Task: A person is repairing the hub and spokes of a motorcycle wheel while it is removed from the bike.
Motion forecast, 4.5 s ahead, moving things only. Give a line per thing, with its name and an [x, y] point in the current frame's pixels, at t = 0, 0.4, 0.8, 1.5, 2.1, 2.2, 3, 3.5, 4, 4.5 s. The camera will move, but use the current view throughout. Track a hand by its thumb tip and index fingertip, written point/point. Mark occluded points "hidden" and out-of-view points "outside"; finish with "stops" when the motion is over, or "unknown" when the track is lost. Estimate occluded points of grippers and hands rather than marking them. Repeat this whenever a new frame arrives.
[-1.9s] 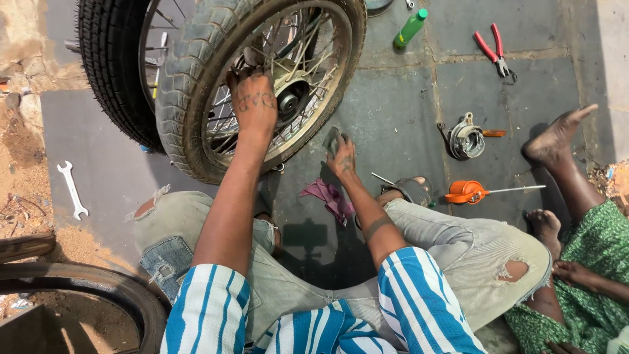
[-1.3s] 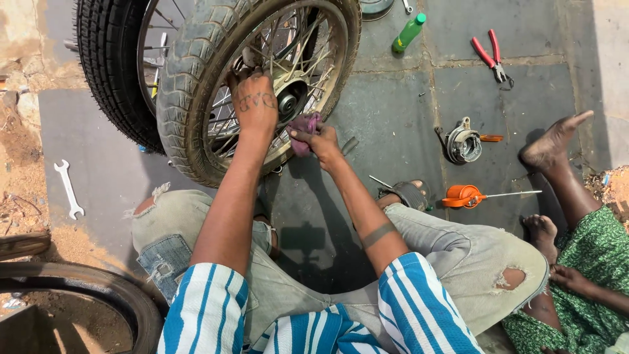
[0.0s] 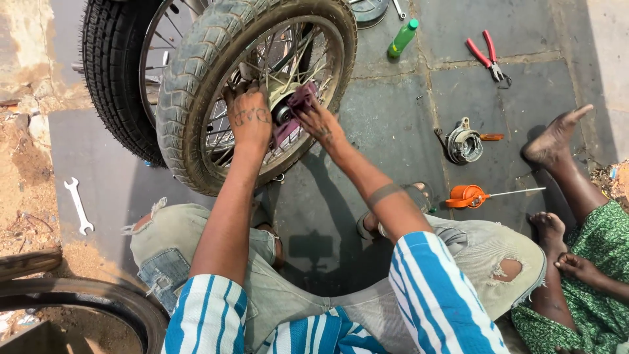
purple cloth rag: [297, 106] [292, 110] [292, 104] [302, 100] [289, 115] [287, 112] [288, 121] [320, 225] stops
small gray sandpaper piece: [345, 156] [345, 156] [345, 156] [345, 156] [345, 156] [345, 156] [345, 156] [345, 156] [347, 151] [351, 108]
left hand: [261, 94]/[262, 97] [263, 106]/[266, 95] [252, 102]/[256, 95] [255, 106]/[259, 100] [258, 110]/[259, 99] [259, 112]/[260, 100] [258, 108]/[259, 106] [256, 106]/[259, 98] [256, 106]/[260, 98] [262, 100]/[263, 95]
right hand: [291, 149]/[276, 129] [277, 151]/[278, 127] [270, 148]/[272, 130] [298, 138]/[286, 127] [275, 119]/[276, 115] [289, 107]/[285, 105] [278, 150]/[276, 142] [330, 167]/[334, 162] [337, 155]/[344, 150] [332, 107]/[339, 96]

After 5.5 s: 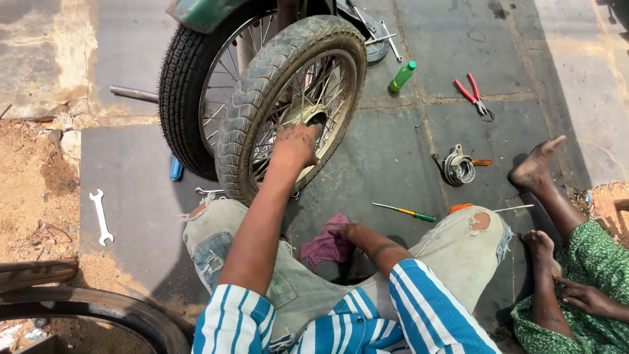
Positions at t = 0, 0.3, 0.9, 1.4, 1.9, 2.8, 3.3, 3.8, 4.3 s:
purple cloth rag: [327, 243] [336, 209] [368, 159] stops
small gray sandpaper piece: hidden hidden [322, 157] [323, 153] [320, 151] [315, 148] [325, 145] [312, 148] [324, 149]
left hand: [318, 162]/[318, 128] [324, 169]/[324, 132] [316, 177]/[316, 133] [304, 144]/[309, 116] [300, 134]/[300, 130] stops
right hand: [346, 215]/[346, 201] [350, 207]/[351, 198] [315, 162]/[314, 151] [317, 162]/[315, 151] [316, 163]/[312, 151] [310, 167]/[308, 145] [317, 169]/[309, 150] [302, 179]/[301, 147] [321, 156]/[319, 148]

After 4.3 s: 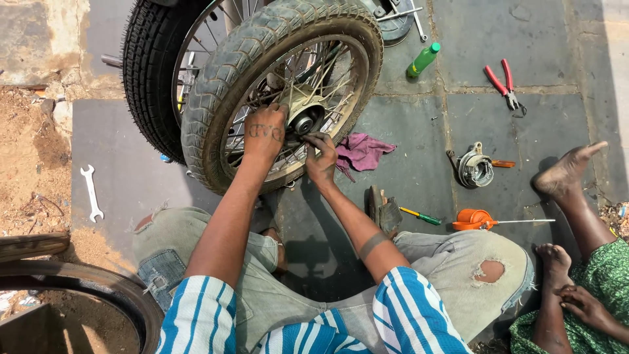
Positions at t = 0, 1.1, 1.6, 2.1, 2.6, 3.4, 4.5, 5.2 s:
small gray sandpaper piece: [306, 139] [302, 138] [296, 134] [296, 136] [294, 134] [312, 128] [293, 138] [296, 143]
right hand: [309, 144]/[307, 134] [308, 142]/[310, 137] [302, 149]/[294, 136] [301, 149]/[293, 134] [296, 152]/[293, 133] [307, 157]/[300, 134] [281, 164]/[282, 133] [298, 167]/[293, 140]

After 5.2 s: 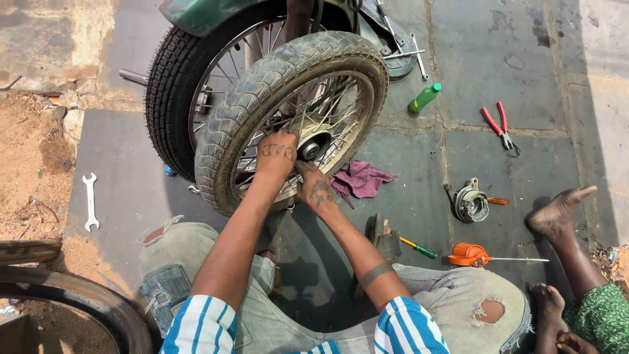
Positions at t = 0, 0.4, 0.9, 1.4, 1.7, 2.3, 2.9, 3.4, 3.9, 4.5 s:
small gray sandpaper piece: [300, 164] [297, 164] [301, 160] [316, 152] [304, 159] [303, 164] [314, 156] [303, 158] [306, 162] [314, 158]
left hand: [289, 142]/[290, 143] [286, 147]/[291, 137] [288, 160]/[294, 128] [287, 148]/[293, 132] [290, 145]/[297, 133] [288, 145]/[290, 146] [284, 146]/[287, 139] [286, 153]/[292, 126] [287, 147]/[293, 133] [288, 144]/[294, 132]
right hand: [300, 187]/[297, 161] [293, 182]/[295, 162] [303, 187]/[299, 157] [308, 179]/[307, 155] [294, 182]/[303, 157] [289, 180]/[294, 156] [314, 183]/[304, 160] [302, 190]/[298, 157] [307, 184]/[303, 156] [300, 185]/[303, 158]

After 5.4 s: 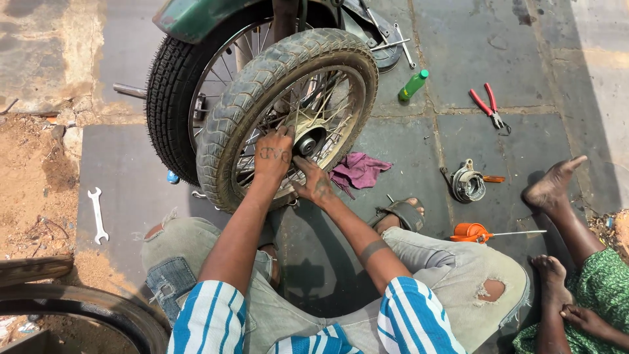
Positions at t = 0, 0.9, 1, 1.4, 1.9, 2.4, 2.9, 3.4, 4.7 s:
small gray sandpaper piece: [297, 158] [301, 158] [314, 148] [313, 149] [296, 159] [296, 151] [302, 157] [305, 158] [293, 159]
right hand: [295, 183]/[297, 156] [300, 173]/[298, 151] [314, 175]/[302, 156] [314, 176]/[300, 154] [302, 175]/[293, 152] [281, 174]/[285, 148] [296, 175]/[292, 149] [308, 177]/[298, 154] [293, 181]/[293, 149]

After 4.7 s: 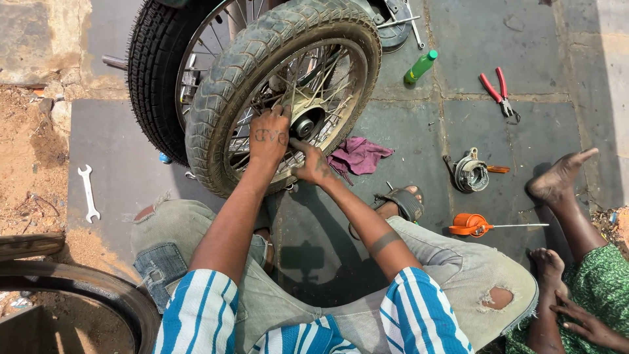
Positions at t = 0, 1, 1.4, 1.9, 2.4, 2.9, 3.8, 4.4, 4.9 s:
small gray sandpaper piece: [295, 143] [294, 134] [295, 132] [309, 134] [296, 140] [294, 132] [307, 138] [298, 130] [302, 140]

